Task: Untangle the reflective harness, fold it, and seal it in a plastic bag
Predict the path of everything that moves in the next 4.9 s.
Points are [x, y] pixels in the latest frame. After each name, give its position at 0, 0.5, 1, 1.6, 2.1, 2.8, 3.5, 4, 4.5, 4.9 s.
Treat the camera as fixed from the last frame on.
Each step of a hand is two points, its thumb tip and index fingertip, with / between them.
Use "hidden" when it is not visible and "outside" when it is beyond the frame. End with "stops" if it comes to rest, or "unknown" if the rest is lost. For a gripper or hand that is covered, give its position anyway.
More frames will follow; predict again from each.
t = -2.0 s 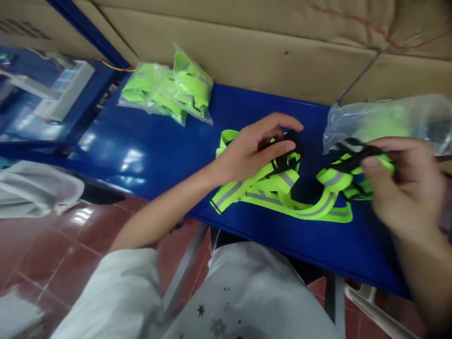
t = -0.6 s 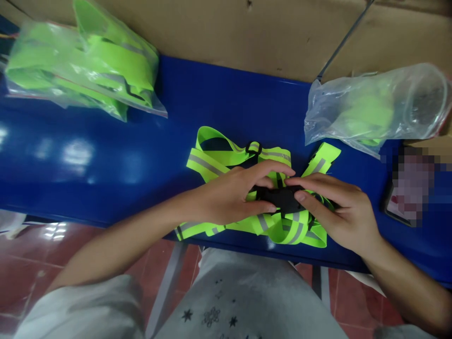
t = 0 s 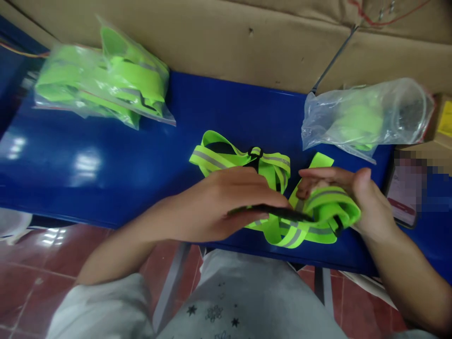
neon green reflective harness with black buckle: [274, 188] [257, 233] [256, 185] [257, 203] [258, 197] [267, 190] [273, 198] [243, 190] [238, 196] [231, 178]
left hand: [270, 220]/[292, 215] outside/[288, 316] [281, 272]/[286, 263] [277, 262]/[290, 252] [272, 265]/[291, 249] [274, 263]/[291, 249] [282, 261]/[291, 254] [244, 241]/[267, 245] [248, 252]/[252, 263] [229, 241]/[245, 246]
right hand: [347, 173]/[300, 174] [265, 152]/[262, 139] outside [197, 135]/[177, 103] [217, 134]/[210, 116] [269, 96]/[279, 98] [236, 79]/[225, 76] [214, 104]/[200, 63] [262, 208]/[248, 212] [257, 167]/[248, 162]

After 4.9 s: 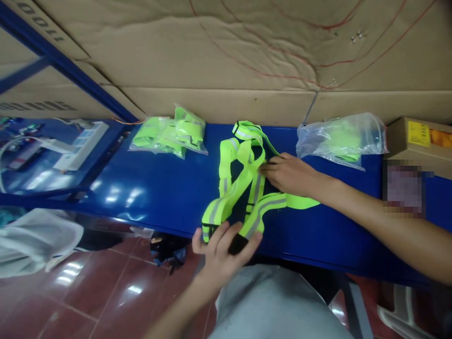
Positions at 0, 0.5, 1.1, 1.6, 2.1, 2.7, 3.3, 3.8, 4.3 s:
neon green reflective harness with black buckle: [247, 186] [249, 174] [261, 185] [267, 193] [279, 195] [271, 202] [278, 194] [279, 189] [280, 186]
left hand: [247, 238]/[260, 235] [242, 226]/[254, 212] [269, 251]/[285, 237] [292, 260]/[301, 248] [304, 274]/[315, 260] [230, 172]/[237, 163] [245, 162]/[251, 155] [222, 153]/[231, 150] [222, 160]/[241, 150]
right hand: [266, 179]/[259, 177] [270, 163]/[273, 164] [271, 148]/[266, 149] [257, 135]/[259, 128] [263, 124]/[257, 118] [237, 149]/[244, 142] [258, 125]/[255, 123] [274, 128]/[272, 126] [279, 124]/[276, 123]

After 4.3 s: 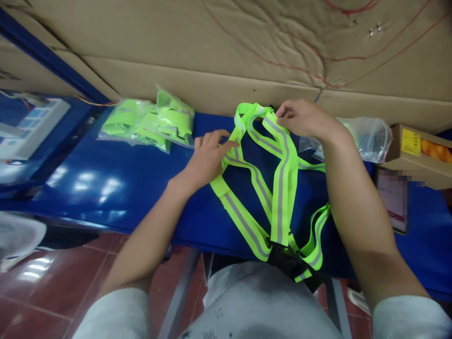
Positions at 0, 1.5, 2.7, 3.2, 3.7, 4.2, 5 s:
neon green reflective harness with black buckle: [275, 188] [273, 187] [264, 187] [257, 186] [259, 184] [251, 180] [257, 176]
left hand: [214, 158]/[236, 146] [252, 183]/[263, 185] [259, 198]/[258, 196] [256, 187]/[255, 185] [254, 185]/[254, 183] [207, 140]/[214, 145] [212, 182]/[212, 189]

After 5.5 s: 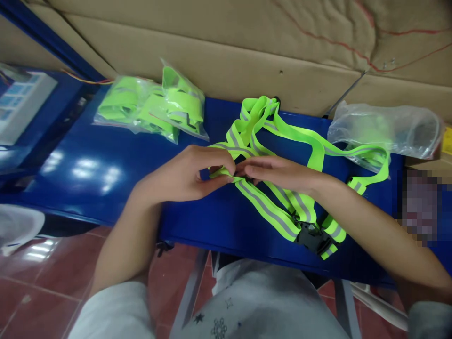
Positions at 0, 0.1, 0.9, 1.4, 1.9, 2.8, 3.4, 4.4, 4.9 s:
neon green reflective harness with black buckle: [286, 169] [287, 170] [284, 174] [282, 171] [280, 169] [279, 172] [283, 171] [276, 173] [269, 172]
left hand: [231, 176]/[231, 181] [232, 176]/[232, 181] [224, 165]/[222, 164] [219, 149]/[214, 146] [211, 123]/[195, 124] [214, 140]/[229, 120] [238, 161]/[238, 158] [252, 197]/[249, 196] [361, 193]/[364, 191]
right hand: [238, 172]/[232, 179] [237, 176]/[235, 183] [251, 201]/[239, 203] [260, 206]/[247, 204] [269, 213]/[252, 209] [275, 221]/[276, 223] [281, 228]/[274, 226] [367, 180]/[342, 169] [348, 201]/[351, 202]

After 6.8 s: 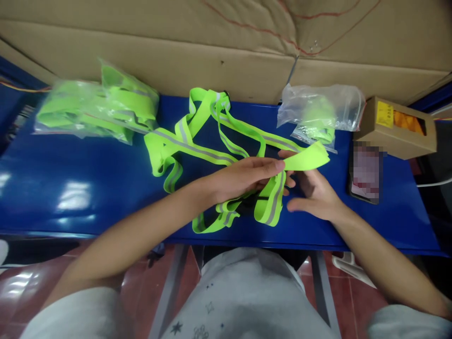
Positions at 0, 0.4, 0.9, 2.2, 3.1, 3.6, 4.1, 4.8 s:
neon green reflective harness with black buckle: [237, 155] [240, 161] [244, 165] [241, 168] [234, 167] [233, 161] [231, 162] [230, 163]
left hand: [294, 164]/[293, 179] [310, 194]/[304, 191] [303, 220]/[301, 212] [296, 217]/[297, 205] [291, 226]/[292, 205] [200, 165]/[214, 161] [214, 172]/[212, 172] [241, 205]/[262, 203]
right hand: [292, 208]/[281, 160] [316, 147]/[304, 167] [386, 112]/[367, 133] [309, 161]/[313, 160] [308, 158]/[316, 155] [301, 173]/[299, 186] [247, 223]/[238, 215] [277, 222]/[264, 209]

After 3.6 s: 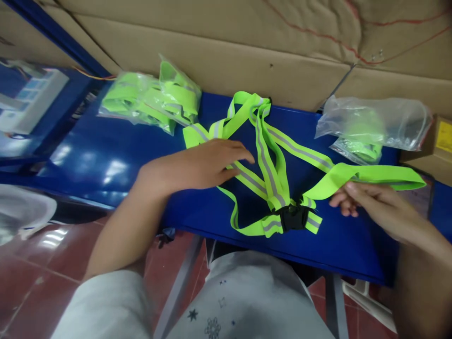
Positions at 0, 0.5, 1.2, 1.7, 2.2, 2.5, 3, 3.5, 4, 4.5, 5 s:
left hand: [240, 164]/[251, 162] [245, 172]/[243, 172] [269, 210]/[291, 213] [256, 185]/[257, 195] [266, 152]/[276, 154] [282, 175]/[289, 170] [286, 173]/[286, 174] [269, 135]/[262, 132] [270, 149]/[287, 141] [281, 184]/[295, 188] [284, 181]/[280, 186]
right hand: [341, 190]/[333, 202] [276, 230]/[268, 221] [309, 236]/[298, 220] [302, 234]/[294, 220] [328, 232]/[312, 229] [308, 242]/[295, 242] [290, 182]/[286, 190] [292, 201]/[288, 205] [292, 197]/[291, 196] [290, 199]/[290, 189] [290, 214]/[292, 199]

